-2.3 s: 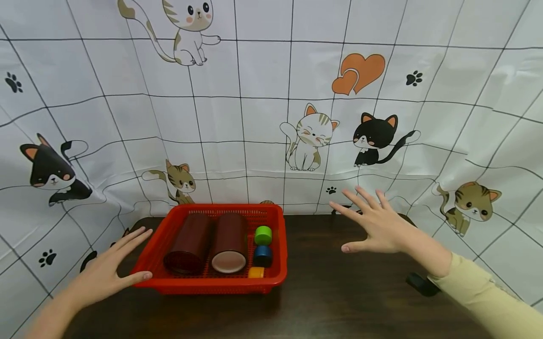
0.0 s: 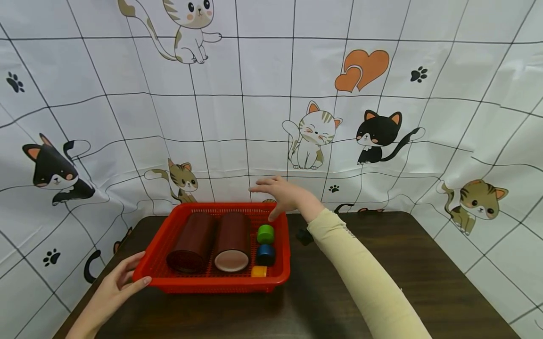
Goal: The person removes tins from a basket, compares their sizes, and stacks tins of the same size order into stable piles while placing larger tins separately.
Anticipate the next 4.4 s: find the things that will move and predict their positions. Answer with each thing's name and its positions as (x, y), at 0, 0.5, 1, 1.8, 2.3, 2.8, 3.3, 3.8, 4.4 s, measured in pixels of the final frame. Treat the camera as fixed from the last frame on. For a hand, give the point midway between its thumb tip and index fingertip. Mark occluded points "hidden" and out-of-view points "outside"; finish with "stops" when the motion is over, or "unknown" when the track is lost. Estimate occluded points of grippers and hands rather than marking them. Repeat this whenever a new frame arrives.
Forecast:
small round green tin: (266, 234) (266, 234) (266, 234) (266, 234) (265, 235) (263, 235) (260, 236) (260, 231) (261, 216)
right hand: (256, 204) (252, 209) (254, 218) (258, 224) (258, 228) (260, 232) (258, 234) (257, 230) (259, 216)

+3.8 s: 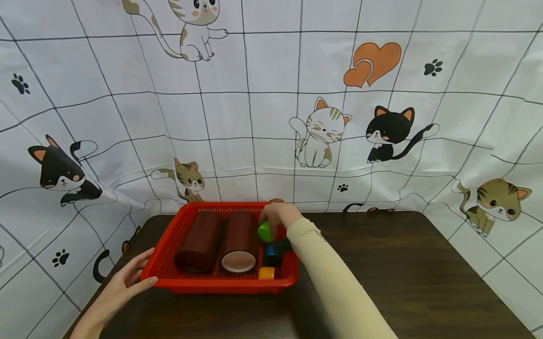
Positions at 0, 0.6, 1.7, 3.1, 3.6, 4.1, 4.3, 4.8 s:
small round green tin: (266, 232) (268, 216) (294, 207) (324, 215) (327, 223) (327, 228) (327, 230) (325, 235)
right hand: (263, 230) (265, 216) (289, 209) (317, 217) (320, 223) (322, 227) (321, 229) (320, 235)

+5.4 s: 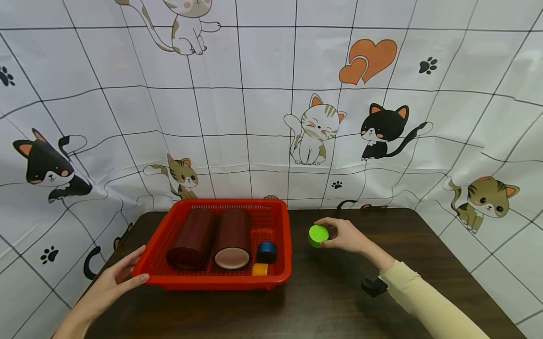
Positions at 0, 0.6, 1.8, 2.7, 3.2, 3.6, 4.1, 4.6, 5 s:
small round green tin: (318, 235) (317, 244) (317, 257) (316, 260) stops
right hand: (313, 234) (312, 242) (313, 256) (312, 258) (312, 258) (313, 259) (316, 259) (315, 258) (315, 251)

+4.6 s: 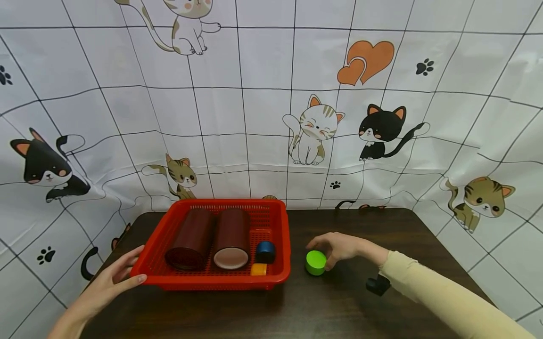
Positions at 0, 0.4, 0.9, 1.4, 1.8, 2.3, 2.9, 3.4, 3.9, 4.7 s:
right hand: (313, 258) (314, 251) (307, 233) (298, 221) (285, 213) (265, 213) (254, 226) (250, 224) (253, 234) (257, 248)

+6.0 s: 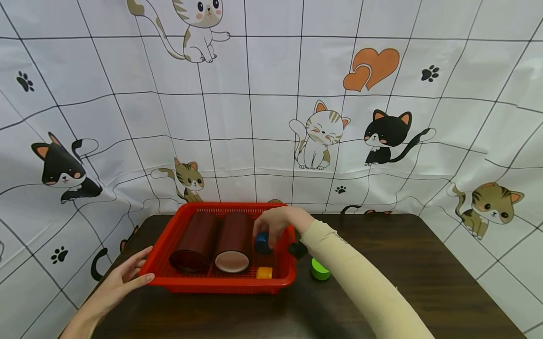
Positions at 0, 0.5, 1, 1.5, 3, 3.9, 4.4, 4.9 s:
small round blue tin: (264, 244) (262, 237) (270, 231) (284, 228) (321, 235) (323, 242) (324, 244) (324, 249)
right hand: (259, 242) (257, 235) (266, 231) (279, 228) (316, 235) (318, 241) (319, 243) (319, 247)

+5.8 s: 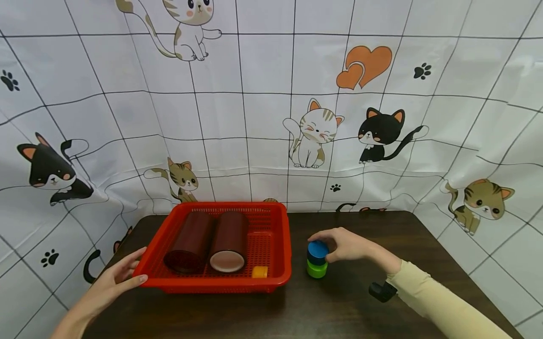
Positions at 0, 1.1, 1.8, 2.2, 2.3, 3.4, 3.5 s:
right hand: (314, 249) (313, 253) (314, 255) (312, 251) (311, 249) (274, 229) (269, 231)

